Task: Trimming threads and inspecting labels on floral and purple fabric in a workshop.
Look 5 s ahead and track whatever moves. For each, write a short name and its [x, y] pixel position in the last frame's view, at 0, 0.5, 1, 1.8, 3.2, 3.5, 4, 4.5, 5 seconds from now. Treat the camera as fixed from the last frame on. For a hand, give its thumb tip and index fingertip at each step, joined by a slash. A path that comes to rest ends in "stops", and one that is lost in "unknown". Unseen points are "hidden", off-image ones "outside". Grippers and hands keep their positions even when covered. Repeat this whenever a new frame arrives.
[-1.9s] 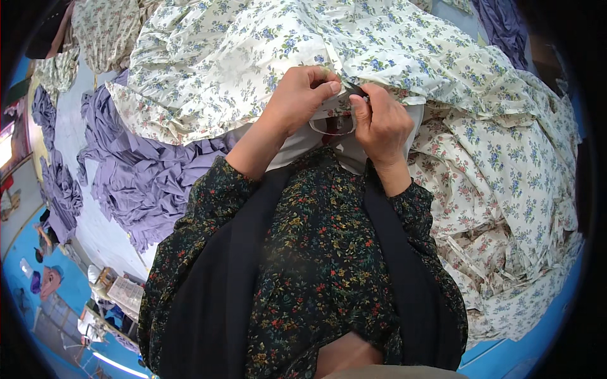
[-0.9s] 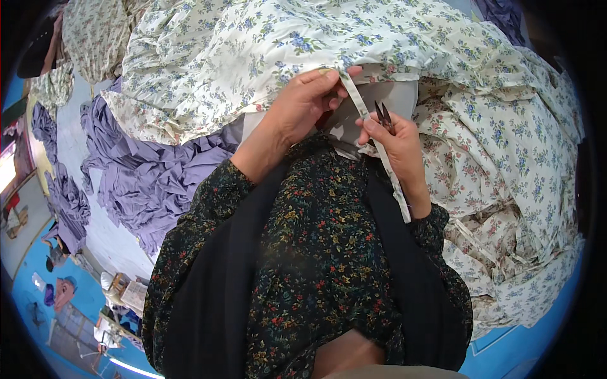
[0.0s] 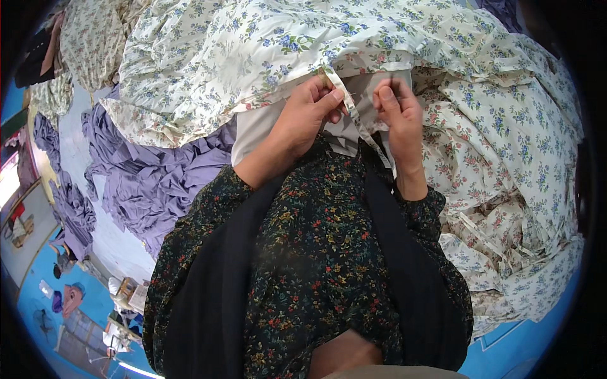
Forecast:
black thread snips: [378, 103] [381, 106] [383, 110] hidden [372, 100] [409, 82] [375, 90] [404, 85] [360, 107]
left hand: [345, 89]/[345, 95] [345, 88]/[347, 92] [336, 82]/[335, 83] [345, 99]/[347, 109] [349, 108]/[341, 116] [345, 106]/[340, 117] [353, 106]/[355, 107] [345, 107]/[344, 111] [345, 104]/[343, 104]
right hand: [384, 89]/[377, 87] [367, 101]/[366, 99] [366, 113]/[364, 113] [381, 88]/[376, 84] [357, 104]/[357, 101] [392, 88]/[386, 88] [365, 103]/[359, 94] [386, 91]/[381, 93] [363, 107]/[364, 107]

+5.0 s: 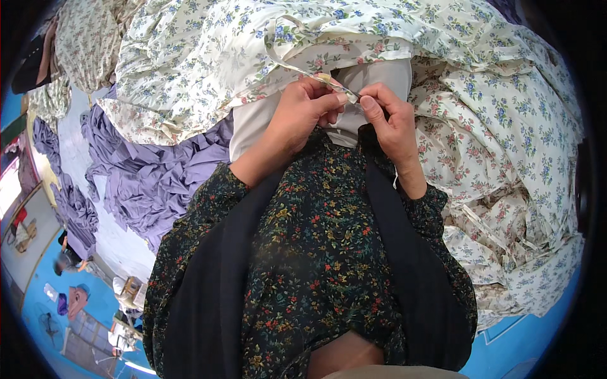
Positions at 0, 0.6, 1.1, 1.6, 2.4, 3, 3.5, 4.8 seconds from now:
black thread snips: [361, 99] [346, 75] [358, 95] [345, 92] [338, 93] [353, 102] [355, 79] [386, 111]
white floral fabric with ties: [277, 34] [277, 35] [278, 41] [278, 42] [279, 42] [279, 42] [280, 41] [253, 24]
left hand: [345, 96]/[344, 96] [311, 98]/[308, 94] [320, 85]/[331, 100] [321, 89]/[331, 97] [323, 95]/[330, 101] [321, 114]/[320, 111] [315, 77]/[318, 75] [282, 29]/[303, 18]
right hand: [364, 99]/[365, 99] [332, 83]/[327, 89] [355, 97]/[349, 103] [348, 97]/[355, 89] [343, 96]/[351, 90] [345, 106]/[341, 103] [365, 75]/[359, 62] [369, 115]/[363, 113]

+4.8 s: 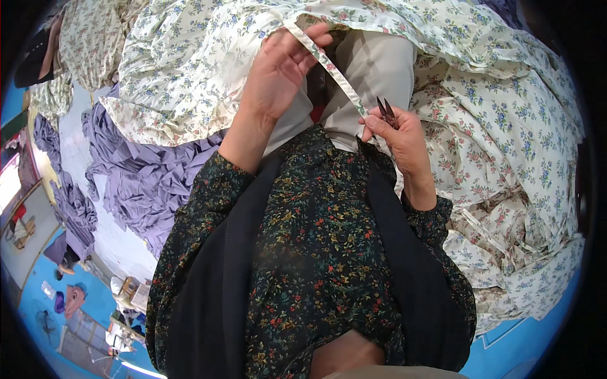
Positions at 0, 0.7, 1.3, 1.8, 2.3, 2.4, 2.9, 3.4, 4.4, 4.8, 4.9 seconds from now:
black thread snips: [388, 115] [387, 108] [370, 104] [404, 89] [356, 103] [355, 102] [355, 105] [390, 56] [447, 77] [370, 87] [372, 96]
white floral fabric with ties: [256, 27] [254, 34] [251, 35] [251, 37] [249, 37] [250, 37] [249, 37] [252, 34] [252, 34] [314, 38] [310, 40]
left hand: [285, 32]/[306, 21] [342, 90]/[337, 100] [341, 98]/[343, 113] [334, 91]/[339, 106] [338, 96]/[340, 99] [338, 97]/[340, 100] [342, 100]/[344, 105] [166, 69]/[166, 45] [245, 94]/[244, 65] [337, 106]/[332, 103] [342, 100]/[339, 109]
right hand: [371, 118]/[365, 116] [370, 113]/[363, 114] [359, 100]/[361, 101] [384, 89]/[387, 89] [363, 104]/[366, 106] [363, 104]/[365, 106] [361, 106]/[365, 106] [361, 52]/[371, 40] [434, 73]/[428, 74] [355, 92]/[347, 99] [356, 103]/[350, 109]

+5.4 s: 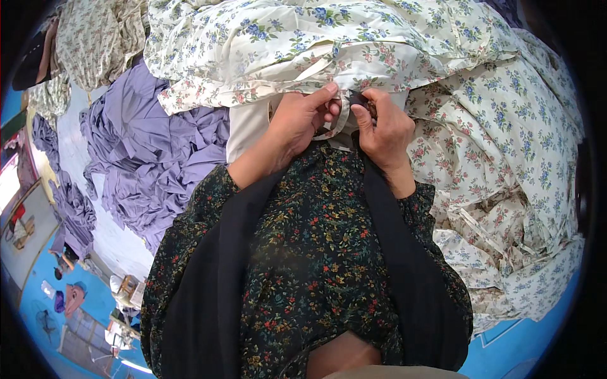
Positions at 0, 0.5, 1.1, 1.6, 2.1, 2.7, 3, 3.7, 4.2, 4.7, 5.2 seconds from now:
black thread snips: [359, 99] [360, 100] [368, 113] [368, 91] [365, 86] [386, 95] [381, 99] [389, 109] [382, 94] [364, 102] [380, 106]
white floral fabric with ties: [303, 42] [303, 42] [304, 41] [306, 41] [304, 41] [306, 40] [306, 41] [301, 29] stops
left hand: [334, 86]/[338, 99] [334, 87]/[340, 99] [331, 101]/[330, 90] [335, 85]/[336, 85] [337, 86]/[339, 87] [346, 100]/[362, 95] [351, 119]/[346, 124] [345, 83]/[357, 88] [353, 101]/[350, 103] [349, 92]/[351, 90] [324, 73]/[327, 72]
right hand: [357, 104]/[369, 95] [357, 104]/[367, 96] [363, 113]/[349, 115] [364, 95]/[374, 88] [360, 89]/[370, 83] [389, 93]/[373, 97] [365, 114]/[361, 111] [374, 116]/[367, 116] [369, 99]/[368, 96] [366, 103]/[366, 102] [370, 108]/[365, 108]

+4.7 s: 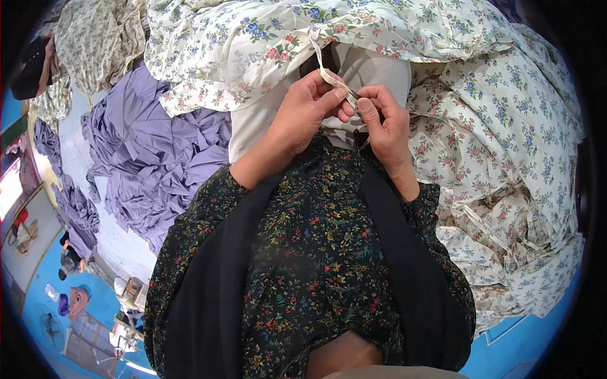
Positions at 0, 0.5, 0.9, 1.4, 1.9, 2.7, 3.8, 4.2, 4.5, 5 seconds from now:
black thread snips: [360, 99] [377, 102] [377, 102] [390, 92] hidden hidden [358, 102] [349, 83] [349, 85] [352, 88]
white floral fabric with ties: [292, 28] [291, 27] [290, 29] [291, 29] [291, 28] [287, 27] [302, 35] [304, 39] [297, 40] [298, 40]
left hand: [345, 88]/[347, 87] [319, 70]/[322, 69] [342, 88]/[343, 92] [335, 84]/[334, 95] [341, 93]/[342, 95] [339, 117]/[335, 117] [328, 70]/[332, 92] [316, 76]/[322, 93] [315, 78]/[325, 92] [335, 87]/[336, 99]
right hand: [363, 99]/[363, 98] [366, 104]/[362, 104] [363, 103]/[360, 98] [375, 97]/[366, 96] [369, 98]/[364, 100] [367, 96]/[367, 97] [348, 107]/[347, 107] [344, 89]/[353, 80] [347, 92]/[348, 89] [355, 95]/[357, 88]

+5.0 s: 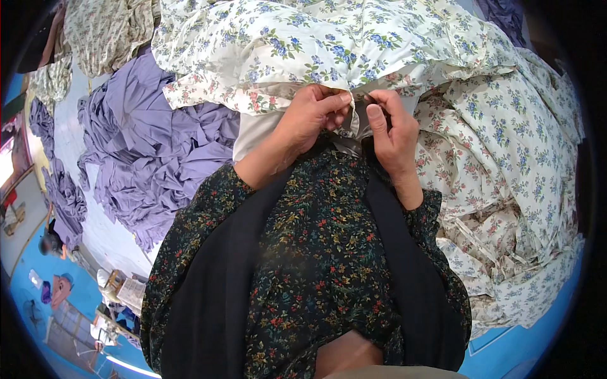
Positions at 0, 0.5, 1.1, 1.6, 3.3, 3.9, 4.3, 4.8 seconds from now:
black thread snips: [367, 99] [370, 103] [400, 88] [428, 75] [399, 130] [396, 117] [386, 112] [369, 110]
white floral fabric with ties: [321, 45] [320, 47] [322, 48] [320, 35] [323, 33] [321, 37] [317, 37] [314, 38]
left hand: [351, 96]/[350, 107] [351, 96]/[349, 109] [351, 98]/[349, 109] [335, 69]/[332, 64] [298, 33]/[318, 19] [365, 112]/[372, 107] [360, 111]/[357, 113] [358, 109]/[357, 112]
right hand: [369, 105]/[371, 99] [369, 110]/[376, 104] [371, 115]/[370, 111] [424, 76]/[413, 61] [383, 132]/[379, 128] [388, 125]/[378, 131] [375, 109]/[373, 106] [372, 114]/[375, 109]

